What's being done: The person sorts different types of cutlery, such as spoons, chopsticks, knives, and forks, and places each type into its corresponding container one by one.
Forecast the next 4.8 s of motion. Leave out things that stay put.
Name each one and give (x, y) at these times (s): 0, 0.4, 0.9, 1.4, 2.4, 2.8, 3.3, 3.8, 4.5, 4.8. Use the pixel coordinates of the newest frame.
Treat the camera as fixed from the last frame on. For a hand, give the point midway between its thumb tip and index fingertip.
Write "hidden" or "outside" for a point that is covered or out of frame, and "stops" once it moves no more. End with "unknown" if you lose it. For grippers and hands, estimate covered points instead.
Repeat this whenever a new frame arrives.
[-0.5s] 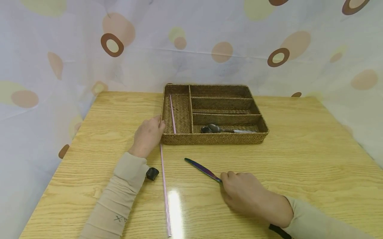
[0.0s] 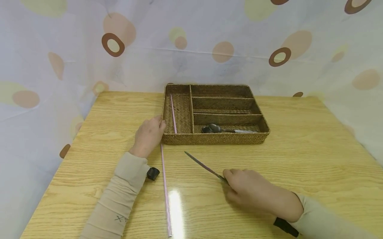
iridescent table knife: (214, 173) (214, 149) (223, 113) (224, 108) (218, 113) stops
right hand: (231, 184) (233, 157) (240, 118) (237, 109) (229, 110) (230, 112) (219, 117) (185, 172) (172, 197) (175, 198)

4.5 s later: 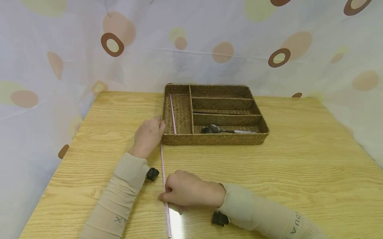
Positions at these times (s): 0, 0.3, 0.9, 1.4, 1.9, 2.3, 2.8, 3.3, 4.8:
pink chopstick: (165, 188) (164, 188) (183, 189) (192, 172) (193, 133) (188, 118) (185, 112) (182, 113) (181, 115)
right hand: (172, 198) (175, 199) (198, 200) (206, 186) (201, 147) (197, 128) (193, 119) (187, 116) (188, 122)

